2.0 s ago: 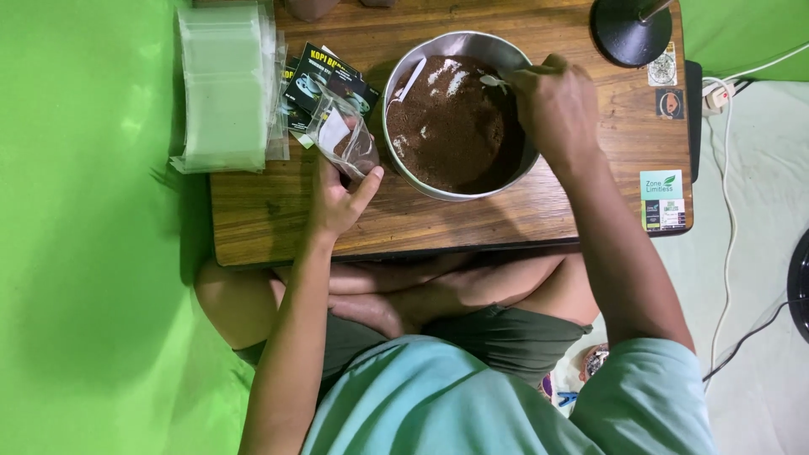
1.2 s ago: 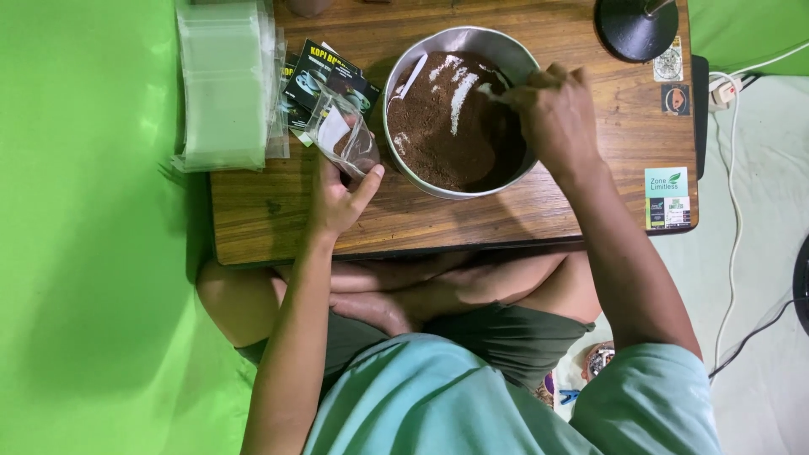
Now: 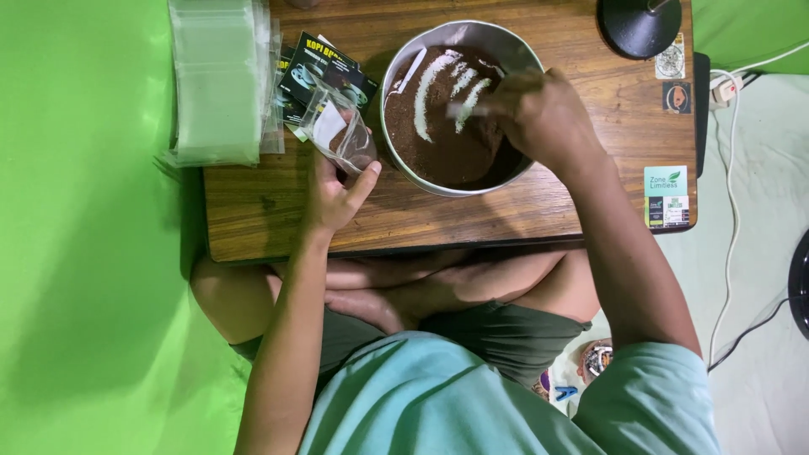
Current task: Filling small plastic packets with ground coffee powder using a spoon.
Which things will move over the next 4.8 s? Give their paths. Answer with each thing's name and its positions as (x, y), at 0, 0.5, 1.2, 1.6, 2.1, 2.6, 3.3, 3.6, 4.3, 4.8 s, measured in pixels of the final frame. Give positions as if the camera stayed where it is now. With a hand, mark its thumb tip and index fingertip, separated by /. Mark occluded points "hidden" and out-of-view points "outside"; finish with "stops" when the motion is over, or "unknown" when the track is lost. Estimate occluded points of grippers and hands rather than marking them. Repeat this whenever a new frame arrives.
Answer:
white plastic spoon: (466, 111) (453, 139) (452, 115) (512, 93) (506, 161) (518, 115) (449, 141) (420, 112) (490, 139) (446, 159)
left hand: (378, 169)/(351, 118) (389, 163)/(364, 137) (390, 164)/(363, 132) (380, 167)/(355, 115) (381, 168)/(354, 116) (386, 172)/(361, 119) (386, 166)/(360, 118) (382, 167)/(356, 117) (381, 166)/(355, 115) (385, 164)/(359, 121)
right hand: (495, 104)/(463, 99) (475, 126)/(449, 126) (486, 109)/(483, 111) (545, 81)/(558, 94) (531, 146)/(515, 156) (553, 99)/(549, 99) (476, 120)/(466, 118) (437, 101)/(428, 96) (504, 122)/(498, 119) (455, 145)/(474, 156)

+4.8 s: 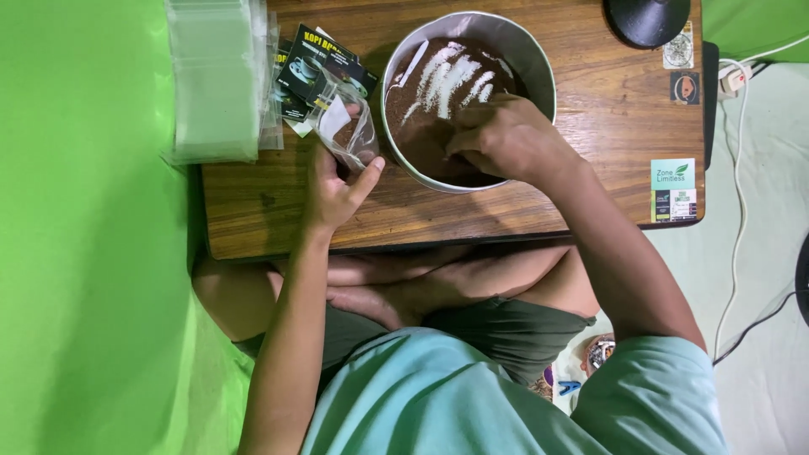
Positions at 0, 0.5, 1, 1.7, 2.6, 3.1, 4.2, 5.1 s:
white plastic spoon: (450, 154) (502, 163) (473, 67) (472, 92) (435, 92) (413, 103) (482, 87) (424, 98)
open clear coffee packet with black label: (346, 128) (350, 125) (351, 127) (368, 130) (376, 126) stops
left hand: (388, 159)/(361, 115) (384, 162)/(359, 108) (387, 162)/(361, 109) (396, 163)/(369, 111) (406, 169)/(369, 105) stops
right hand: (460, 140)/(479, 152) (508, 147)/(495, 149) (491, 53)/(486, 50) (490, 87)/(481, 82) (463, 89)/(454, 85) (447, 101)/(433, 98) (496, 87)/(484, 82) (459, 96)/(439, 89)

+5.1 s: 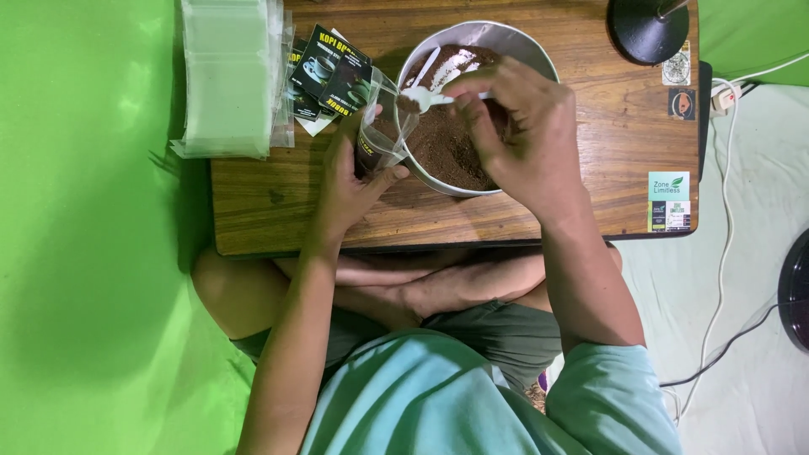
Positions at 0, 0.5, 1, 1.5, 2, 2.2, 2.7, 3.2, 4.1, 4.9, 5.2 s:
white plastic spoon: (432, 99) (420, 101) (473, 98) (485, 90) (431, 99) (406, 114) (492, 82) (485, 89) (440, 109) (483, 93) (479, 105)
left hand: (412, 173)/(377, 108) (410, 173)/(376, 107) (408, 173)/(378, 108) (409, 172)/(376, 108) (412, 172)/(377, 108) (411, 171)/(374, 105) (410, 174)/(379, 110) (408, 169)/(369, 106) (409, 181)/(372, 111) (398, 157)/(372, 116) (400, 148)/(384, 106)
right hand: (467, 98)/(448, 91) (482, 105)/(446, 98) (495, 95)/(480, 92) (511, 91)/(494, 87) (465, 96)/(446, 91) (468, 111)/(429, 116) (520, 77)/(505, 71) (514, 91)/(495, 84) (475, 109)/(456, 98) (498, 94)/(489, 91) (495, 105)/(491, 102)

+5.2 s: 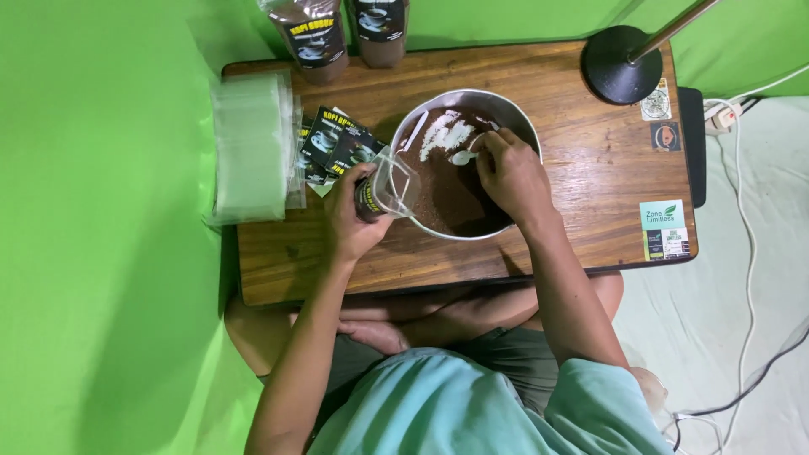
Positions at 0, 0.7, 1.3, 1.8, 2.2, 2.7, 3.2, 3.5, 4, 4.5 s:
white plastic spoon: (468, 155) (474, 148) (435, 156) (404, 162) (465, 155) (470, 145) (423, 159) (408, 161) (459, 164) (479, 135)
right hand: (483, 155)/(479, 152) (493, 153)/(481, 152) (469, 156)/(448, 153) (447, 164)/(426, 168) (481, 152)/(474, 152) (494, 150)/(474, 144) (456, 159)/(431, 154) (456, 164)/(426, 163) (475, 164)/(468, 165) (504, 135)/(487, 131)

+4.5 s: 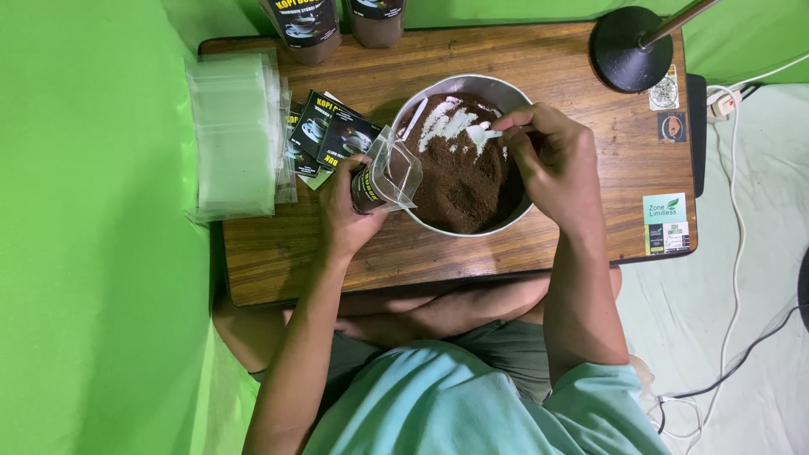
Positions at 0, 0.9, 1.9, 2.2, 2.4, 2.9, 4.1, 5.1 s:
white plastic spoon: (488, 134) (438, 148) (467, 145) (416, 162) (471, 130) (470, 152) (386, 194) (357, 200)
open clear coffee packet with black label: (384, 174) (384, 175) (383, 173) (385, 173) (382, 173) (381, 173) (377, 180) (370, 187)
right hand: (514, 134)/(496, 130) (488, 156)/(460, 151) (498, 146)/(479, 143) (468, 171)/(436, 166) (504, 135)/(482, 128) (491, 157)/(478, 152) (434, 184)/(387, 169) (382, 171)/(370, 183)

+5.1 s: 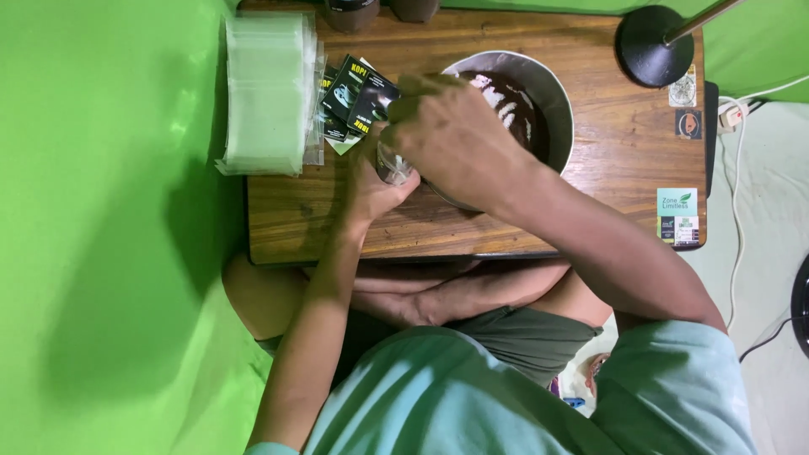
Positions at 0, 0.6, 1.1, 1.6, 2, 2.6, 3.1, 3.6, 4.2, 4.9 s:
white plastic spoon: (392, 158) (399, 152) (395, 140) (390, 138) (393, 138) (400, 133) (396, 117) (402, 129) (404, 150) (399, 137)
open clear coffee packet with black label: (393, 162) (397, 159) (399, 152) (398, 145) (395, 146) (395, 139) (396, 136) (399, 140) (396, 148) (394, 149)
left hand: (421, 170)/(403, 138) (414, 173)/(401, 140) (412, 166)/(402, 128) (412, 166)/(399, 124) (413, 158)/(400, 128) (408, 157)/(395, 108) (415, 156)/(396, 119) stops
right hand: (420, 130)/(407, 141) (406, 134)/(409, 128) (431, 110)/(416, 112) (421, 114)/(396, 116) (427, 119)/(409, 128) (426, 105)/(417, 108) (452, 92)/(445, 104) (417, 105)/(392, 121) (438, 109)/(442, 116) (417, 113)/(426, 121)

